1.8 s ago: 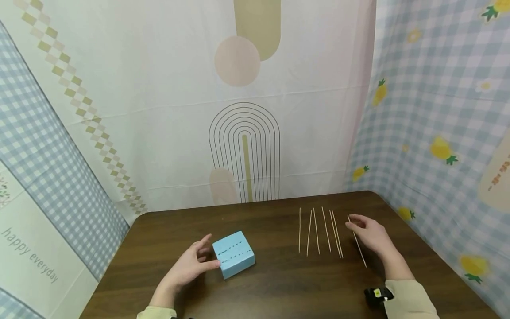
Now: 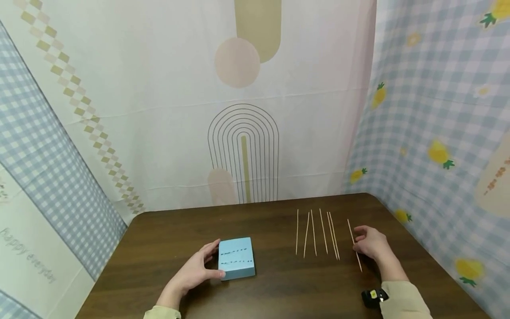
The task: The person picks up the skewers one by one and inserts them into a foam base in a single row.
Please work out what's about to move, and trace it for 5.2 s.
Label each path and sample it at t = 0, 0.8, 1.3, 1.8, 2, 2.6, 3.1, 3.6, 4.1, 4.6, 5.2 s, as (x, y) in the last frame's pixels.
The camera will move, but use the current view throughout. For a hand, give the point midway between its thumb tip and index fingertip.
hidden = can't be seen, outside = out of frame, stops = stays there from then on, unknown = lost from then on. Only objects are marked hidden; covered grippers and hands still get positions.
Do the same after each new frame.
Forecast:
thin bamboo skewer: (355, 245) (353, 246) (354, 246) (357, 245) (355, 241) (333, 226) (297, 215) (239, 221) (229, 229) (226, 233) (223, 239)
right hand: (357, 237) (356, 235) (360, 235) (359, 235) (356, 232) (333, 222) (296, 215) (239, 226) (227, 236) (225, 239) (223, 245)

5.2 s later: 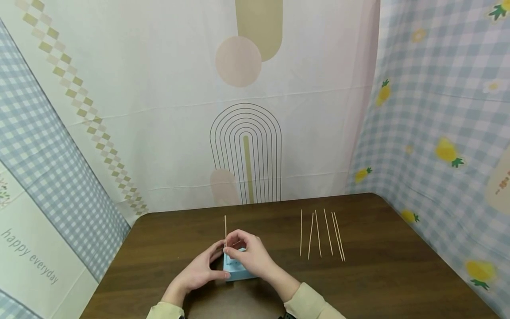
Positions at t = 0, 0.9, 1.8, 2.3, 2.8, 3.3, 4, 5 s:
right hand: (226, 246) (226, 252) (227, 256) (227, 256) (228, 255) (246, 248) (322, 228) (342, 231)

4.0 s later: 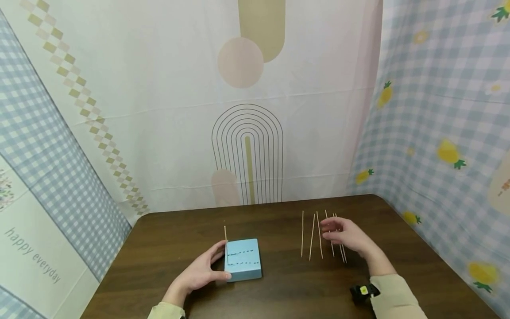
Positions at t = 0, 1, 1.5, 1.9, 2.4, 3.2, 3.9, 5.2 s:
thin bamboo skewer: (341, 238) (341, 238) (341, 237) (343, 237) (348, 238) (350, 237) (345, 226) (332, 220)
right hand: (323, 229) (344, 232) (344, 232) (345, 231) (350, 233) (353, 229) (346, 219) (331, 216)

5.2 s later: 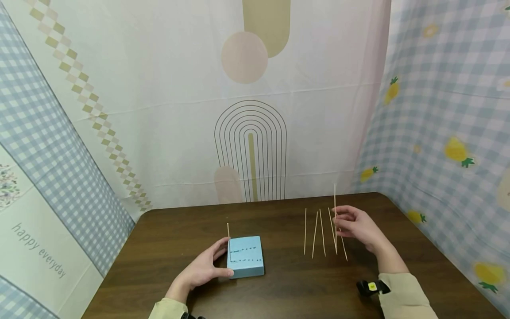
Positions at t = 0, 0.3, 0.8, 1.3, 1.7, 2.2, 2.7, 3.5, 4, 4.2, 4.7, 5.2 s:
thin bamboo skewer: (335, 219) (333, 217) (331, 211) (311, 217) (282, 226) (249, 229) (238, 234) (237, 237) (235, 239) stops
right hand: (334, 214) (332, 213) (329, 211) (310, 215) (282, 227) (248, 234) (238, 238) (236, 240) (235, 243) (236, 244) (235, 247) (235, 249)

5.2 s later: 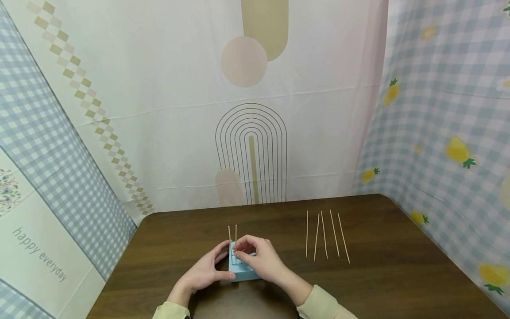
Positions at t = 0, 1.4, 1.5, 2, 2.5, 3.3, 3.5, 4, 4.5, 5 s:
right hand: (236, 252) (236, 253) (236, 253) (238, 251) (240, 250) (253, 241) (266, 238) (300, 225) (323, 224) (340, 229)

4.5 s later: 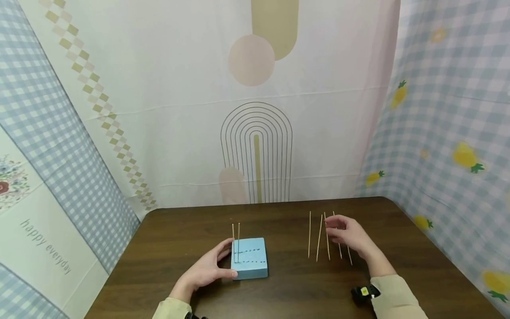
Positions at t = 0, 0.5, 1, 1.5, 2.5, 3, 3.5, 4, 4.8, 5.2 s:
thin bamboo skewer: (347, 241) (347, 241) (346, 240) (347, 240) (349, 241) (349, 236) (338, 223) (324, 220) (305, 226) (297, 230)
right hand: (327, 225) (344, 230) (346, 235) (347, 235) (351, 236) (351, 230) (338, 217) (323, 213) (302, 222) (295, 228)

